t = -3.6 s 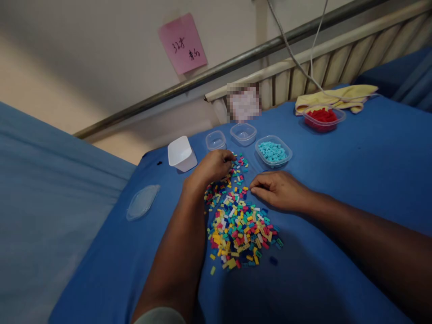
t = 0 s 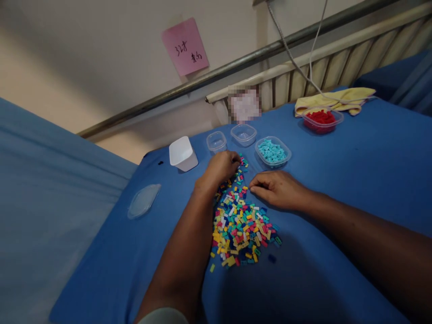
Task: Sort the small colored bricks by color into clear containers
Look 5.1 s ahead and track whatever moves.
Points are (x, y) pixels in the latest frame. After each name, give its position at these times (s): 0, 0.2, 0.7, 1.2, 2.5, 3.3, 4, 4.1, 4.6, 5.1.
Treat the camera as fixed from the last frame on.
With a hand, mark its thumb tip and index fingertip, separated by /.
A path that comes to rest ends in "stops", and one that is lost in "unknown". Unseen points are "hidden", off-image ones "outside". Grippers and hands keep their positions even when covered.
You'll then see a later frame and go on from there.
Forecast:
left hand: (236, 163)/(240, 162) (237, 165)/(241, 164) (229, 165)/(233, 165) (229, 158)/(236, 157) (225, 158)/(231, 155) (222, 170)/(227, 168) (243, 157)/(243, 157) (254, 149)/(254, 149) (242, 151)/(246, 151) (236, 166)/(240, 165)

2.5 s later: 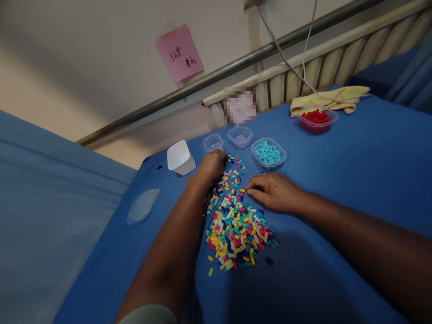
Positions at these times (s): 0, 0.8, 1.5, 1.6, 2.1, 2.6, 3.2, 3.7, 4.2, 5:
pile of small multicolored bricks: (236, 224) (236, 224) (236, 224) (236, 224) (236, 224) (236, 224) (236, 224) (236, 224) (233, 228) (229, 234)
left hand: (223, 161)/(229, 157) (221, 173)/(225, 171) (240, 160)/(240, 160) (251, 152)/(251, 152) (239, 154)/(243, 153) (234, 169)/(238, 168) (253, 140)/(255, 132) (201, 181)/(205, 174) (202, 182)/(206, 179) (212, 185)/(213, 176)
right hand: (249, 192)/(246, 194) (250, 193)/(247, 195) (249, 192)/(246, 194) (249, 192)/(247, 194) (249, 192)/(247, 194) (249, 192)/(247, 195) (250, 193)/(247, 195) (252, 196)/(252, 198) (233, 182)/(233, 168) (238, 217)/(227, 208)

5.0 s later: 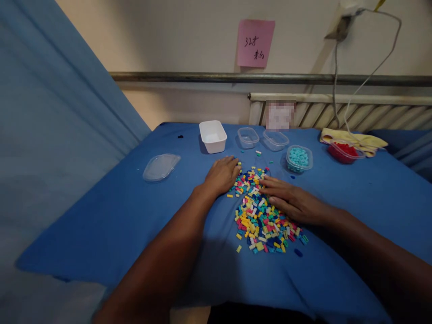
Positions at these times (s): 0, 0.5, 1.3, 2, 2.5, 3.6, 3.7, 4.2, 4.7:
clear container of light blue bricks: (299, 158) (299, 158) (299, 158) (306, 162) (305, 163) (306, 161) (307, 159) (314, 153) (322, 147)
pile of small multicolored bricks: (262, 212) (265, 208) (265, 209) (260, 204) (255, 194) (256, 189) (253, 183) (252, 190) (252, 191)
left hand: (241, 168)/(239, 162) (295, 221)/(281, 191) (274, 195)/(272, 181) (247, 168)/(241, 161) (312, 238)/(298, 204) (304, 240)/(302, 219) (290, 218)/(289, 204) (234, 160)/(230, 159) (235, 164)/(234, 164)
right hand: (271, 201)/(256, 191) (304, 195)/(293, 183) (316, 175)/(308, 171) (315, 167)/(315, 158) (302, 174)/(311, 156) (305, 169)/(314, 156) (304, 168)/(314, 155) (312, 160)/(327, 151) (318, 151)/(331, 144)

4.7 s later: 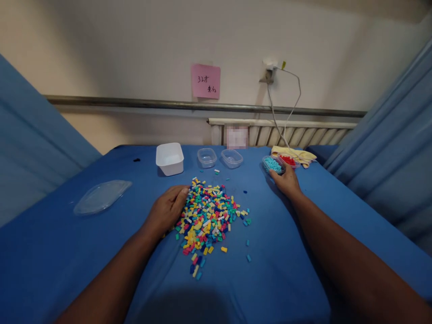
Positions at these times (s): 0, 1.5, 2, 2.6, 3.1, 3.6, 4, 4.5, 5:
empty clear plastic container: (232, 158) (241, 162) (258, 186) stops
pile of small multicolored bricks: (207, 217) (207, 222) (207, 222) (208, 222) (214, 222) (209, 226) (211, 232) (213, 228) (210, 226)
left hand: (188, 190)/(192, 189) (181, 182)/(192, 189) (186, 183)/(193, 189) (206, 174)/(210, 182) (208, 176)/(214, 181) (210, 189)/(216, 198) (208, 209)/(213, 212) (214, 289)/(211, 224) (212, 199)/(210, 188)
right hand: (269, 170)/(280, 162) (239, 172)/(239, 169) (264, 206)/(259, 197) (220, 197)/(224, 186) (210, 182)/(205, 178) (219, 196)/(211, 191) (213, 200)/(211, 202) (244, 263)/(235, 214) (208, 212)/(204, 193)

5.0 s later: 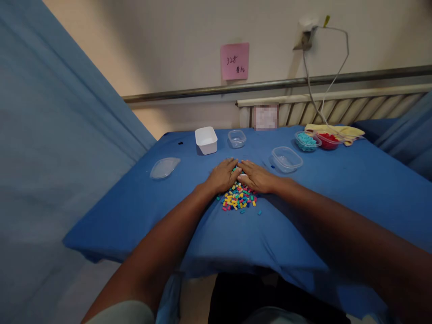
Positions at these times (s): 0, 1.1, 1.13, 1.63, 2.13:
pile of small multicolored bricks: (239, 191) (243, 181) stops
left hand: (241, 169)/(238, 161) (260, 193)/(254, 176) (262, 196)/(256, 177) (255, 188)/(249, 174) (262, 198)/(254, 177)
right hand: (237, 179)/(234, 165) (274, 186)/(262, 182) (274, 187)/(262, 184) (274, 184)/(266, 186) (275, 186)/(268, 186)

